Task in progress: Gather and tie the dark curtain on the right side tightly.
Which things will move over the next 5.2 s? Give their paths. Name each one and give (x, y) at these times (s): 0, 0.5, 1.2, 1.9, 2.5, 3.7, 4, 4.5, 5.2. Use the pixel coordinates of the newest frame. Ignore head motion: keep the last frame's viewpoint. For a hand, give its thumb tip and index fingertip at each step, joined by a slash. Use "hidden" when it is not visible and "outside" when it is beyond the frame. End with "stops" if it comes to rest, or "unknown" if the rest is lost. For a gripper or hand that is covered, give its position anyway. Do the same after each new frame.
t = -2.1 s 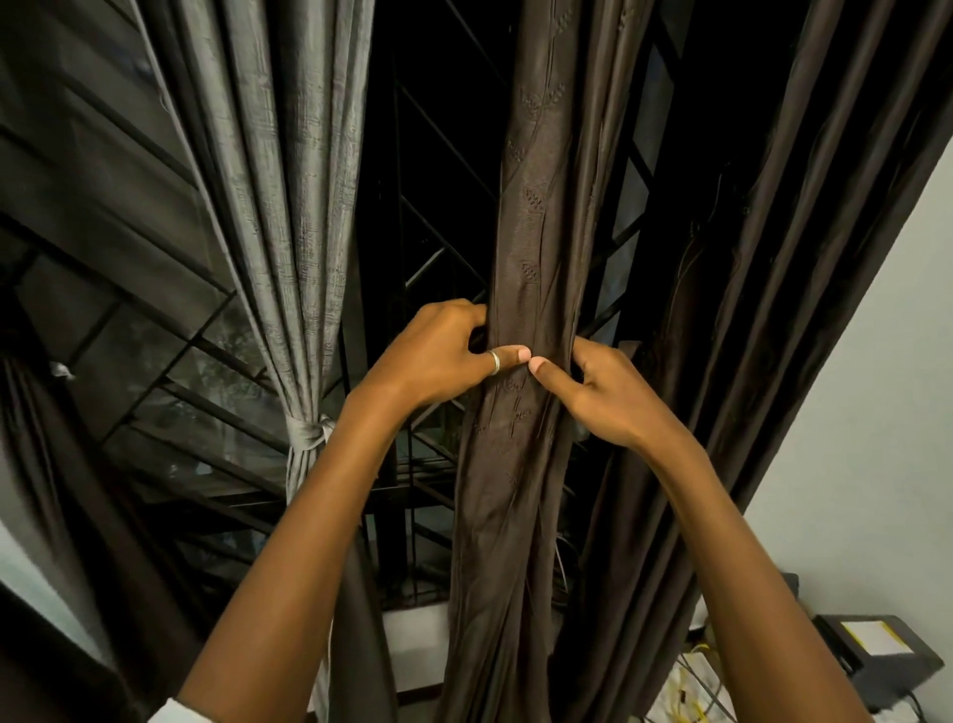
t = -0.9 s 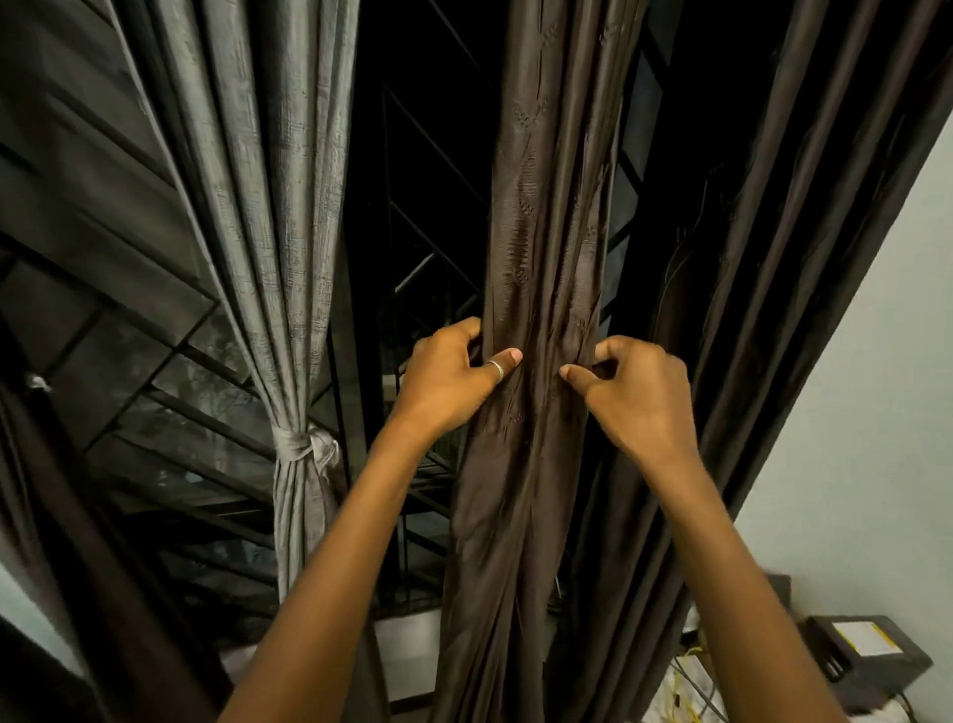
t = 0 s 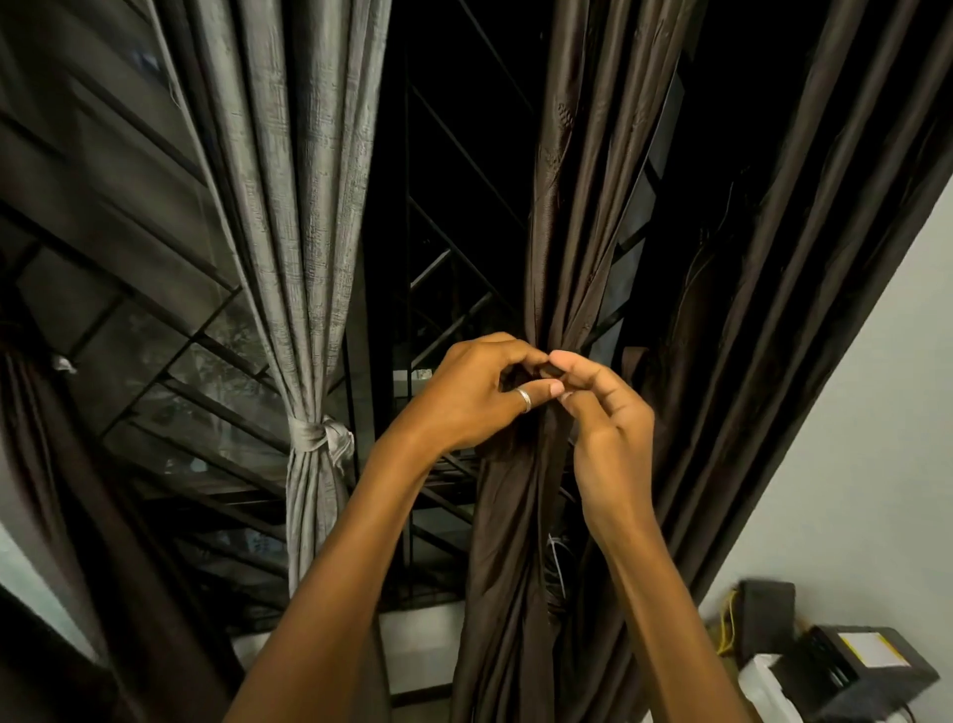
narrow dark brown curtain: (554, 325) (559, 328) (557, 326) (543, 320) (532, 309) (510, 309) (527, 300) (524, 310) (520, 303)
frayed brown fabric tie: (548, 370) (553, 371) (550, 369) (531, 369) (539, 346) (513, 349) (521, 342) (522, 347) (516, 350)
left hand: (555, 383)/(556, 365) (564, 378)/(556, 371) (545, 339)/(533, 374) (526, 344)/(518, 379) (509, 344)/(522, 365) (499, 348)/(496, 354) (508, 334)/(493, 329) (522, 362)/(515, 338) (499, 334)/(503, 331)
right hand: (573, 390)/(556, 355) (560, 388)/(552, 363) (504, 418)/(531, 395) (485, 415)/(519, 399) (560, 335)/(552, 332) (523, 336)/(522, 334) (535, 317)/(556, 313) (537, 324)/(557, 323) (500, 375)/(500, 337)

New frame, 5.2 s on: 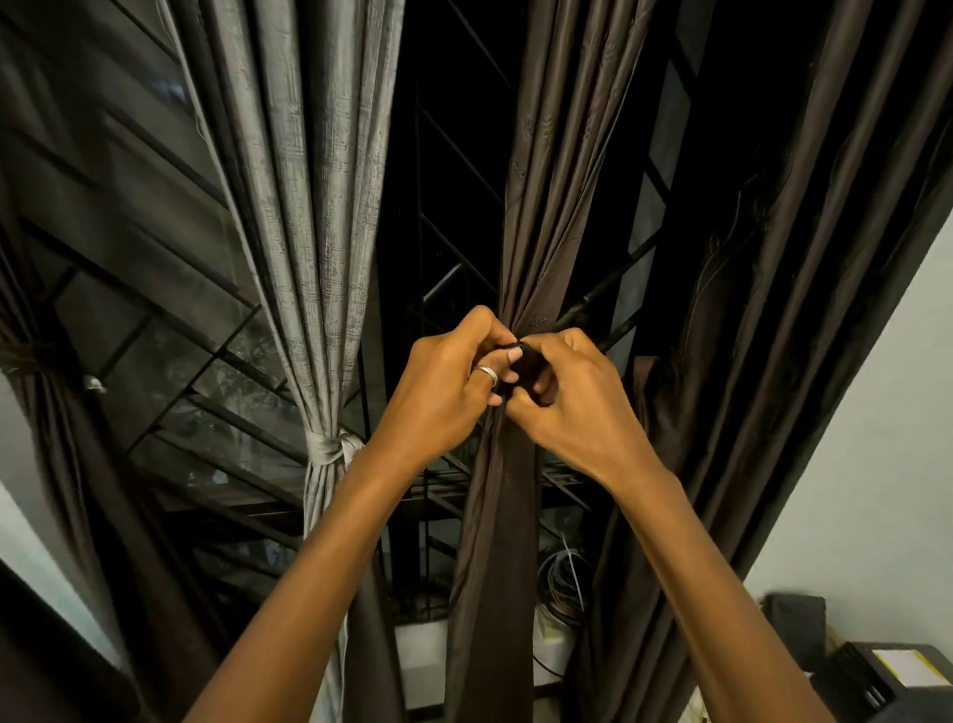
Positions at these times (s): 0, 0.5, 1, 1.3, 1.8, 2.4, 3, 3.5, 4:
narrow dark brown curtain: (530, 316) (540, 323) (543, 329) (549, 331) (538, 339) (548, 337) (537, 309) stops
frayed brown fabric tie: (527, 362) (541, 368) (537, 365) (543, 365) (534, 376) (545, 372) (533, 330) stops
left hand: (511, 348)/(514, 344) (528, 353)/(523, 358) (515, 342)/(508, 348) (524, 346)/(517, 349) (512, 372)/(511, 366) (510, 372)/(506, 367) (487, 410)/(490, 403) (578, 440)/(586, 439) (712, 453)/(722, 455)
right hand: (512, 387)/(511, 349) (518, 383)/(541, 405) (560, 382)/(566, 389) (545, 372)/(548, 386) (552, 381)/(542, 396) (589, 375)/(577, 392) (545, 406)/(557, 398) (626, 453)/(619, 450) (744, 437)/(740, 429)

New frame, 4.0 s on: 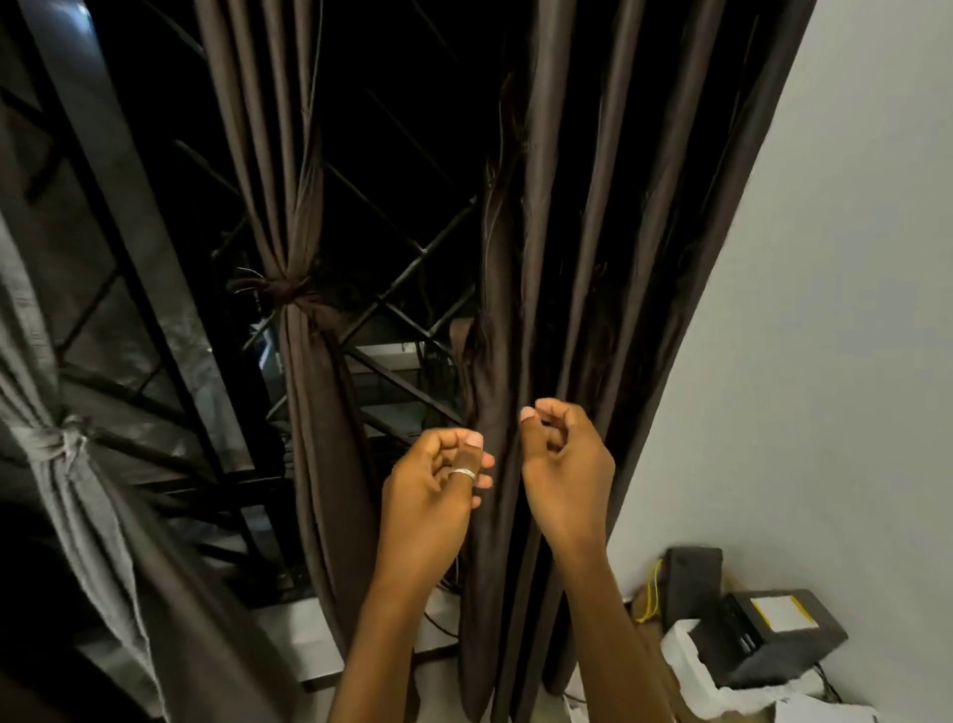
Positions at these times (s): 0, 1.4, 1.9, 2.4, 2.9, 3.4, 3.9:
wide dark brown curtain: (573, 343) (541, 321) (538, 326) (567, 327) (575, 329) (575, 329) (542, 332)
left hand: (471, 434)/(482, 437) (400, 384)/(401, 368) (409, 375)/(405, 359) (476, 383)/(490, 375) (518, 366)/(496, 367) (485, 368)/(494, 398) (427, 358)/(440, 395)
right hand: (532, 410)/(537, 400) (483, 393)/(479, 376) (628, 365)/(635, 380) (495, 396)/(490, 403) (498, 399)/(492, 408) (479, 420)/(469, 415) (604, 355)/(622, 342)

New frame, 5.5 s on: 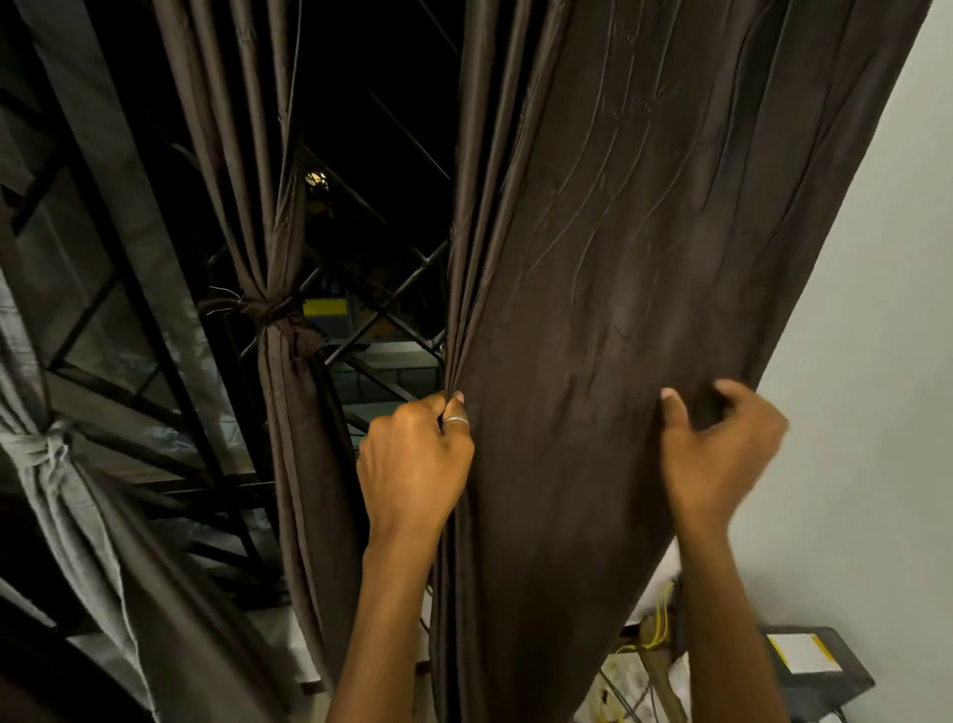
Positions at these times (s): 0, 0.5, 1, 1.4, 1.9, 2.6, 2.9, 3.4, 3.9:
wide dark brown curtain: (588, 358) (577, 357) (555, 365) (550, 360) (539, 356) (545, 356) (546, 361) stops
brown fabric tie strip: (461, 358) (461, 358) (461, 358) (461, 358) (461, 358) (462, 381) (469, 396) (461, 362) hidden
left hand: (457, 397)/(445, 454) (493, 402)/(490, 452) (533, 416)/(518, 454) (517, 402)/(505, 428) (526, 414)/(543, 400) (493, 406)/(464, 384) (486, 410)/(469, 392) (482, 403)/(489, 362) (503, 385)/(553, 367)
right hand: (667, 393)/(712, 388) (625, 429)/(634, 453) (505, 453)/(510, 467) (509, 463)/(502, 425) (537, 382)/(520, 367) (527, 380)/(509, 380) (528, 387)/(509, 386) (523, 398)/(504, 392) (523, 407)/(513, 400)

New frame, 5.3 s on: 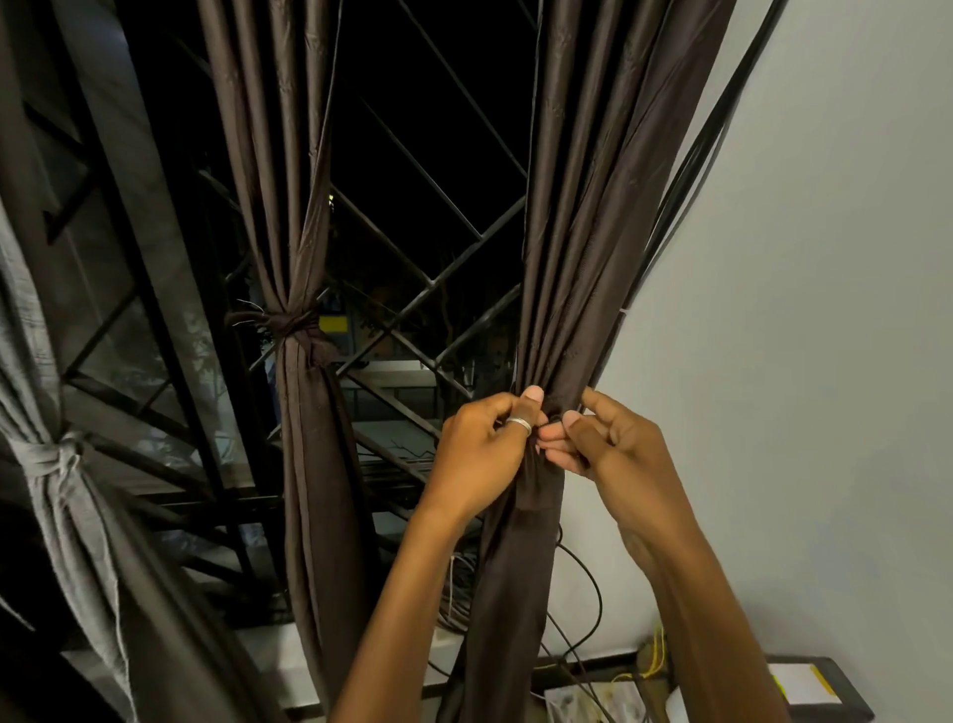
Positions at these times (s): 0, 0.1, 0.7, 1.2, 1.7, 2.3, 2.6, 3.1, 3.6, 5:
wide dark brown curtain: (551, 373) (553, 374) (540, 371) (533, 373) (528, 372) (522, 375) (519, 366) (506, 363) stops
brown fabric tie strip: (551, 413) (553, 413) (534, 404) (530, 410) (532, 397) (540, 417) (523, 401) (512, 402) (515, 392) (518, 407)
left hand: (537, 389)/(547, 424) (533, 386)/(549, 416) (553, 419)/(540, 394) (551, 421)/(508, 395) (537, 406)/(533, 424) (521, 399)/(516, 411) (508, 402)/(509, 425) (499, 398)/(501, 420) (511, 397)/(507, 403) (514, 383)/(510, 386)
right hand: (570, 414)/(552, 390) (572, 415)/(576, 375) (517, 455)/(536, 399) (512, 450)/(537, 398) (520, 452)/(535, 395) (557, 425)/(564, 411) (538, 390)/(539, 380) (523, 390)/(531, 376) (518, 383)/(524, 366) (487, 423)/(492, 425)

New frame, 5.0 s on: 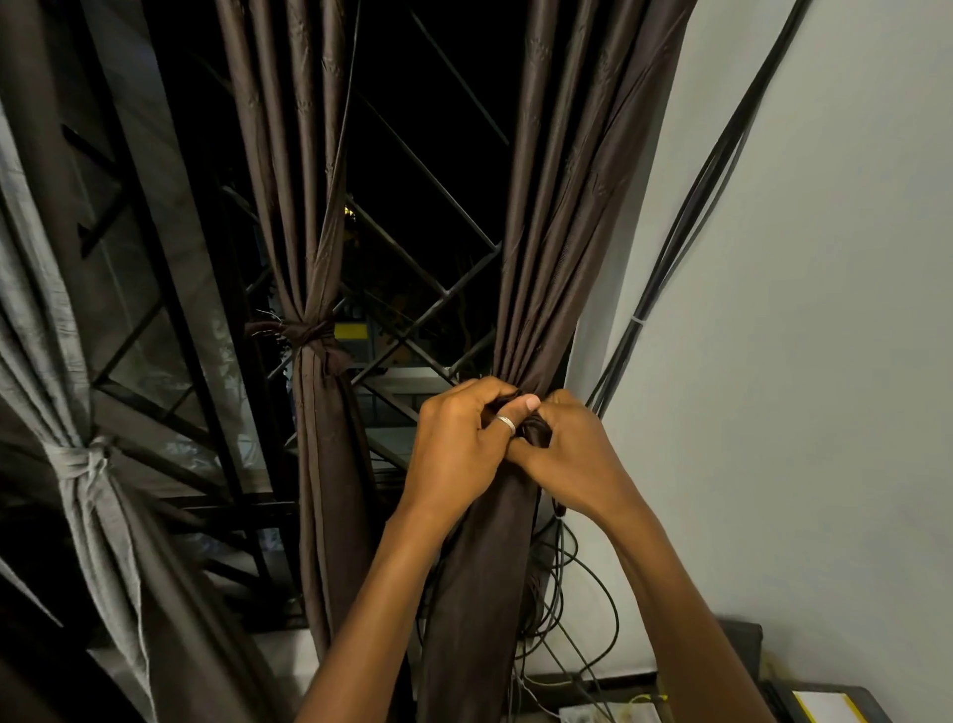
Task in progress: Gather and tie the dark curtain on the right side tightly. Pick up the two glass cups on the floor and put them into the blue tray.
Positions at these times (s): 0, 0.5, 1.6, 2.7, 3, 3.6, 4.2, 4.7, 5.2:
wide dark brown curtain: (523, 370) (531, 373) (564, 380) (542, 407) (446, 638) stops
brown fabric tie strip: (532, 422) (539, 411) (568, 420) (555, 395) (555, 395) hidden hidden hidden hidden
left hand: (527, 397)/(524, 400) (531, 398)/(530, 403) (535, 437)/(539, 432) (499, 494)/(484, 472) (419, 592)/(411, 573) outside outside outside outside
right hand: (501, 437)/(506, 439) (548, 431)/(552, 413) (556, 423)/(569, 394) (527, 489)/(564, 469) (460, 571)/(469, 560) (167, 694)/(158, 701) outside (26, 659)/(15, 665) outside

